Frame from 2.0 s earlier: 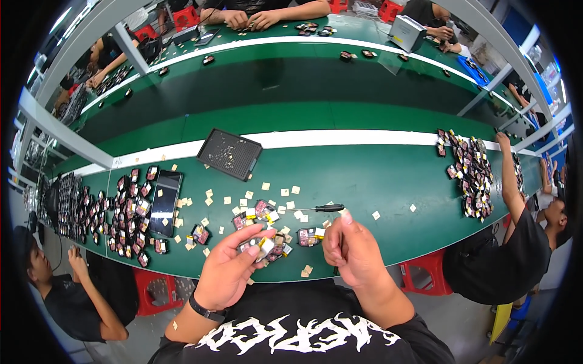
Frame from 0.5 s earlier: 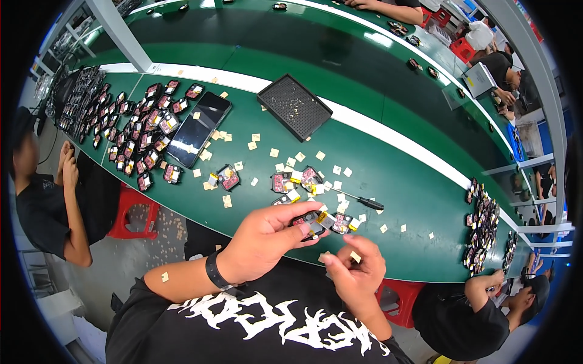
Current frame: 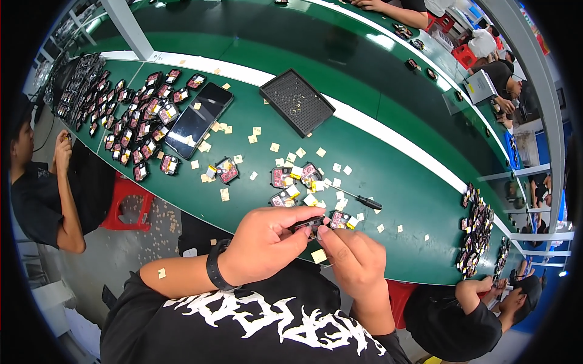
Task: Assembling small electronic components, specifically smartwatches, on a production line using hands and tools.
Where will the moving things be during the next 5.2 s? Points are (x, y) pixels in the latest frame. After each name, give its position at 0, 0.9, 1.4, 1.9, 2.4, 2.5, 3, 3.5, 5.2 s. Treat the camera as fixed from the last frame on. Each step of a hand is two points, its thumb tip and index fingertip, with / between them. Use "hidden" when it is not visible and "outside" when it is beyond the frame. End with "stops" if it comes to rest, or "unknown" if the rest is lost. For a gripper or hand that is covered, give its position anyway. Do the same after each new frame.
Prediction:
black smartwatch case with red circuit board: (308, 226) (317, 227) (313, 231) (292, 222) (255, 198) (240, 196) (230, 205) (236, 213) (257, 232)
metal tweezers: hidden hidden hidden hidden hidden hidden hidden (312, 262) (287, 246)
left hand: (301, 232)/(318, 212) (310, 237)/(327, 211) (305, 239)/(321, 215) (293, 233)/(307, 206) (252, 211)/(265, 178) (235, 210)/(249, 167) (215, 222)/(238, 177) (220, 226)/(247, 183) (245, 245)/(277, 209)
right hand: (326, 243)/(324, 228) (329, 232)/(330, 226) (321, 230)/(328, 229) (346, 230)/(344, 233) (350, 238)/(354, 239) (346, 237)/(349, 239) (350, 245)/(324, 272) (302, 260)/(303, 245) (295, 255)/(297, 245)

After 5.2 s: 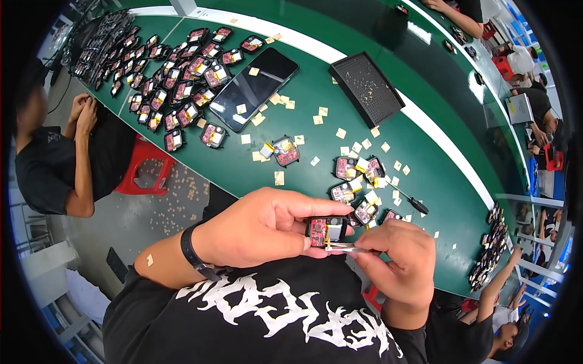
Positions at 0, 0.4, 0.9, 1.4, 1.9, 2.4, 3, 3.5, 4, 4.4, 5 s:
black smartwatch case with red circuit board: (326, 231) (323, 232) (320, 231) (312, 221) (308, 222) (306, 221) (310, 227) stops
metal tweezers: (352, 248) (350, 250) (351, 247) (341, 243) (337, 243) (337, 244) (327, 245) (324, 243) (326, 245) stops
left hand: (311, 244)/(349, 208) (306, 245)/(343, 210) (305, 244)/(339, 214) (299, 240)/(329, 199) (293, 234)/(325, 199) (291, 230)/(323, 197) (297, 241)/(326, 204) (296, 237)/(327, 202) (303, 239)/(327, 204) stops
right hand: (356, 256)/(365, 248) (352, 260)/(364, 253) (346, 253)/(357, 246) (337, 248)/(349, 242) (332, 250)/(345, 245) (349, 258)/(354, 240) (350, 265)/(345, 240) (346, 255)/(343, 239) (350, 256)/(346, 241) (355, 266)/(350, 242) (345, 260)/(343, 247)

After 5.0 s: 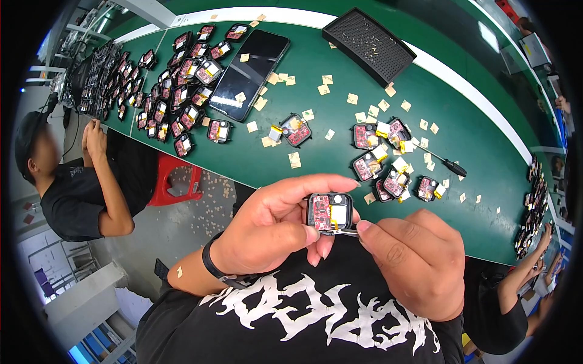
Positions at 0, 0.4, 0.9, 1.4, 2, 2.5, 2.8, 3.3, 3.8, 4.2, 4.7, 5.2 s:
black smartwatch case with red circuit board: (329, 212) (330, 215) (331, 224) (337, 227) (337, 232) (334, 231) (335, 231) (336, 232) (331, 226) stops
metal tweezers: (351, 233) (351, 235) (352, 242) (360, 244) (361, 248) (362, 248) (361, 247) (358, 247) (361, 250) (354, 247) stops
left hand: (317, 231)/(345, 182) (321, 234)/(345, 181) (321, 244)/(348, 191) (319, 244)/(353, 194) (327, 252)/(352, 198) (326, 253)/(352, 196) (322, 252)/(352, 196) (320, 249)/(356, 197) (313, 240)/(350, 199) (316, 239)/(348, 199) (316, 243)/(346, 199) (314, 236)/(344, 195)
right hand: (375, 243)/(368, 230) (377, 246)/(370, 231) (387, 258)/(376, 235) (384, 258)/(381, 243) (383, 265)/(374, 249) (392, 260)/(386, 242) (388, 261)/(383, 244) (381, 256)/(378, 240) (387, 260)/(386, 245) (374, 260)/(372, 244) stops

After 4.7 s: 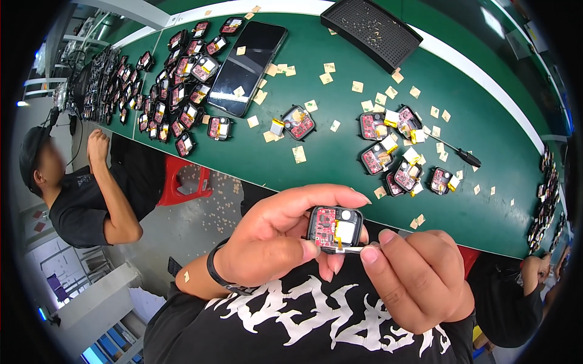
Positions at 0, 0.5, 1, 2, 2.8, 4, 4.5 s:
black smartwatch case with red circuit board: (335, 228) (334, 225) (338, 223) (341, 239) (338, 246) (341, 245) (335, 240)
metal tweezers: (357, 249) (361, 248) (358, 245) (368, 256) (355, 263) (352, 263) (348, 256)
left hand: (319, 246)/(353, 195) (317, 239)/(351, 191) (319, 238)/(353, 190) (328, 261)/(361, 205) (327, 264)/(359, 214) (319, 269)/(363, 221) (308, 259)/(358, 217)
right hand: (382, 260)/(373, 246) (386, 261)/(376, 248) (389, 252)/(375, 245) (398, 277)/(393, 253) (382, 283)/(374, 259) (382, 278)/(373, 263) (379, 265)/(372, 254)

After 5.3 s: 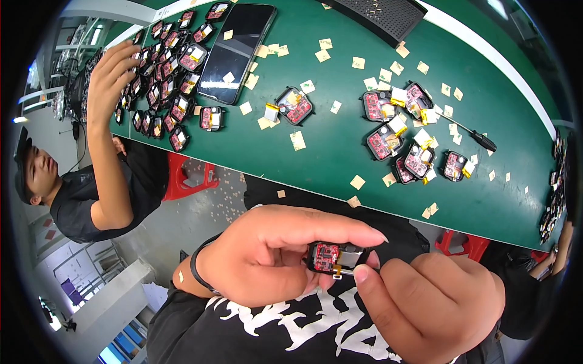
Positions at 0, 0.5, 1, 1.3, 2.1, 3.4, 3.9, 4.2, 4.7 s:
black smartwatch case with red circuit board: (336, 258) (329, 221) (356, 245) (372, 263) (318, 183) hidden hidden hidden hidden
black smartwatch case with red circuit board: (454, 166) (454, 166) (454, 166) (454, 166) (454, 166) (458, 193) (449, 191) (456, 193) (463, 201)
metal tweezers: (349, 272) (356, 244) (376, 269) (372, 272) (416, 235) (473, 198) (470, 206) (468, 214) (477, 214)
left hand: (314, 274)/(371, 232) (324, 236)/(353, 199) (312, 252)/(376, 210) (312, 264)/(384, 233) (305, 192)/(331, 151) (425, 209)/(447, 160) (435, 205)/(462, 175) (439, 201)/(463, 177) (450, 207)/(475, 182)
right hand: (399, 299)/(382, 268) (395, 273)/(383, 254) (421, 298)/(406, 268) (409, 305)/(399, 272) (442, 248)/(439, 223) (438, 206)/(467, 173) (467, 221)/(466, 207) (457, 223)/(463, 220) (462, 218)/(468, 221)

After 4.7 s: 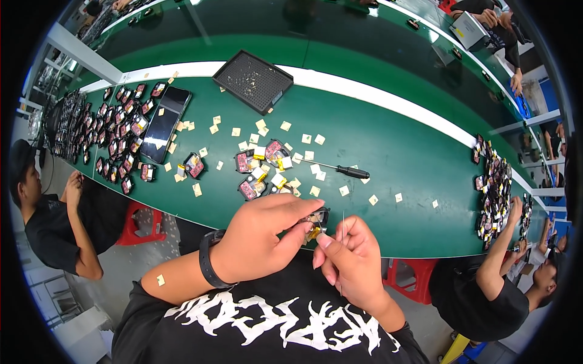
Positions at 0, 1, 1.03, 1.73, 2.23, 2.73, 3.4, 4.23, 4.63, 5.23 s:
black smartwatch case with red circuit board: (315, 220) (313, 226) (313, 227) (311, 223) (303, 226) (303, 224) (290, 231) (241, 224) (218, 221) (208, 216)
metal tweezers: (343, 231) (349, 239) (349, 239) (351, 235) (349, 220) (347, 222) (331, 224) (299, 246) (280, 258) (248, 241)
small beige adhesive backing square: hidden hidden hidden hidden hidden hidden hidden (319, 243) (264, 255) hidden
left hand: (302, 226)/(318, 203) (305, 232)/(318, 216) (306, 232)/(318, 216) (308, 231)/(320, 210) (297, 235)/(313, 214) (292, 233)/(309, 207) (279, 239)/(301, 216) (230, 239)/(270, 209) (213, 236)/(249, 203) (203, 229)/(230, 197)
right hand: (324, 236)/(337, 238) (324, 241)/(331, 238) (324, 241)/(331, 240) (325, 233)/(327, 227) (323, 226)/(330, 214) (317, 224)/(326, 215) (305, 240)/(311, 226) (292, 265)/(332, 247) (263, 264)/(275, 238) (267, 249)/(247, 233)

